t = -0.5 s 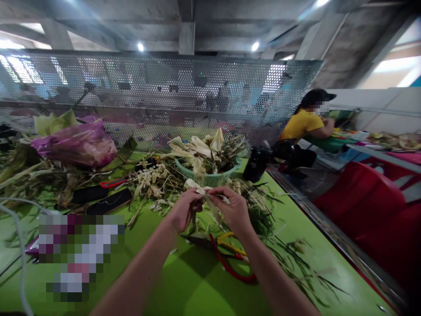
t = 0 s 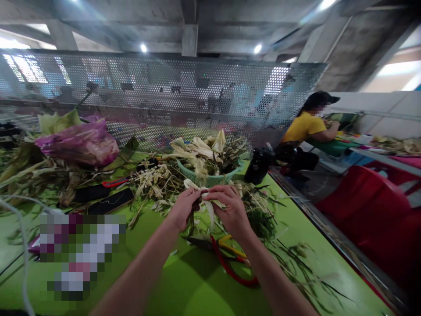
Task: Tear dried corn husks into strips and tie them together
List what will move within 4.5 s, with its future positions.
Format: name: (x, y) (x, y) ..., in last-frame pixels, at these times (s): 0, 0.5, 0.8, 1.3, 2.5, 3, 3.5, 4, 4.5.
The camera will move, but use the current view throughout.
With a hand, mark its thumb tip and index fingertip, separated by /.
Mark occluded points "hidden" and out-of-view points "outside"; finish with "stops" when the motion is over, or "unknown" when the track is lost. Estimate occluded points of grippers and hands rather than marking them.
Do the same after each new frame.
pale corn husk strip bundle: (203, 194) (209, 194) (201, 191) (204, 192) (215, 196) (218, 200) (214, 197) (207, 197) (207, 193)
left hand: (204, 191)/(203, 195) (216, 200)/(216, 200) (203, 190)/(200, 194) (205, 201)/(207, 204) (216, 207)/(217, 215) (219, 214)/(219, 221) (210, 207)/(209, 213) (208, 206)/(209, 210) (207, 207)/(203, 208)
right hand: (210, 200)/(205, 198) (215, 195)/(216, 195) (206, 200)/(207, 205) (208, 200)/(208, 198) (226, 191)/(225, 190) (220, 195)/(220, 188) (235, 189)/(240, 181) (224, 191)/(225, 192) (209, 202)/(208, 202)

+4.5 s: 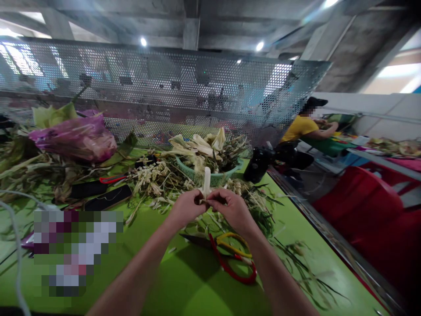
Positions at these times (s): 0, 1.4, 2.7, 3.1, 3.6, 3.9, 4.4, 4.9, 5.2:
pale corn husk strip bundle: (206, 191) (207, 188) (201, 187) (201, 188) (200, 189) (200, 189) (201, 188) (197, 187) (200, 189)
left hand: (206, 205)/(202, 206) (209, 202)/(207, 200) (206, 193)/(200, 194) (203, 192)/(201, 193) (202, 192)/(201, 194) (203, 193)/(203, 195) (204, 192)/(203, 190) (197, 185)/(195, 184) (201, 189)/(199, 186)
right hand: (209, 200)/(208, 200) (211, 199)/(204, 194) (205, 203)/(200, 200) (200, 207)/(196, 206) (202, 207)/(195, 200) (200, 207)/(201, 203) (202, 205)/(202, 207) (197, 231)/(195, 234) (205, 203)/(204, 202)

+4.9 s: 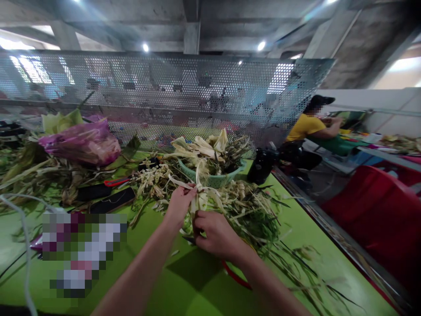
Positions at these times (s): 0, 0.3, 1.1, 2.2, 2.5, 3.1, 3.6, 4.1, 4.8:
pale corn husk strip bundle: (199, 190) (202, 191) (202, 190) (214, 194) (219, 192) (212, 194) (216, 196) (212, 195) (207, 196)
left hand: (199, 188)/(197, 186) (203, 192)/(201, 188) (205, 191)/(206, 195) (224, 215)/(224, 214) (227, 215)/(221, 222) (215, 197)/(220, 204) (218, 202)/(219, 203) (211, 196)/(210, 194) (210, 194)/(206, 196)
right hand: (200, 234)/(197, 236) (207, 205)/(206, 205) (216, 198)/(212, 194) (213, 197)/(215, 199) (218, 195)/(220, 196) (230, 188)/(232, 181) (220, 192)/(221, 197) (218, 195)/(217, 200) (214, 199)/(216, 201)

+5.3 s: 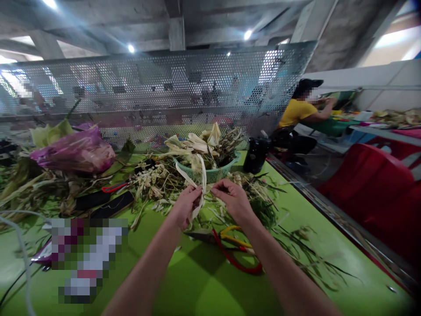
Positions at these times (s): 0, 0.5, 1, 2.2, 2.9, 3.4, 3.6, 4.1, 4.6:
pale corn husk strip bundle: (201, 190) (202, 186) (201, 188) (202, 190) (210, 193) (204, 190) (204, 191) (202, 190) (199, 190)
left hand: (206, 187)/(204, 189) (204, 189)/(205, 186) (205, 190)/(204, 193) (201, 187)/(202, 194) (213, 198)/(214, 202) (204, 188)/(204, 192) (203, 188)/(202, 195) (203, 188)/(201, 194) (199, 185)/(199, 190)
right hand: (212, 189)/(214, 191) (207, 194)/(210, 198) (206, 198)/(209, 202) (210, 192)/(209, 193) (211, 190)/(215, 193) (209, 192)/(210, 195) (210, 191)/(210, 193) (214, 187)/(214, 183) (208, 191)/(208, 192)

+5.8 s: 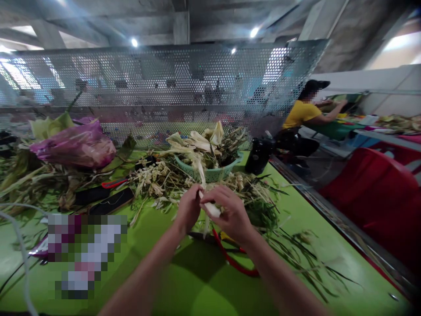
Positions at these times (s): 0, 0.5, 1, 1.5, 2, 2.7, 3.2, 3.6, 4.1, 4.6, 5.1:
pale corn husk strip bundle: (205, 197) (204, 188) (201, 188) (210, 186) (207, 187) (209, 187) (209, 191) (205, 190) (206, 190) (204, 191) (199, 185)
right hand: (205, 204)/(201, 204) (212, 192)/(211, 190) (207, 199)/(202, 196) (213, 188)/(216, 192) (212, 187)/(209, 187) (211, 189)/(216, 191) (225, 180)/(221, 179) (211, 194)/(209, 196) (212, 199)/(212, 205) (208, 201)/(204, 202) (210, 195)/(205, 190)

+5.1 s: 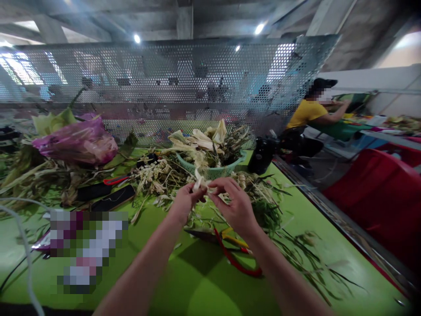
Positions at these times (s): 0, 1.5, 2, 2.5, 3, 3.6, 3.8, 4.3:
pale corn husk strip bundle: (201, 183) (200, 189) (209, 191) (211, 192) (210, 193) (217, 195) (211, 190) (203, 184)
left hand: (208, 189)/(207, 190) (202, 181)/(200, 187) (217, 200)/(218, 194) (217, 204)/(220, 202) (220, 209)/(224, 209) (227, 214)/(220, 220) (216, 194)/(217, 200) (205, 183)/(207, 180)
right hand: (212, 194)/(208, 189) (218, 188)/(218, 188) (215, 188)/(214, 189) (218, 186)/(226, 171) (215, 190)/(219, 170) (220, 185)/(222, 188) (228, 179)/(231, 171) (205, 196)/(209, 201)

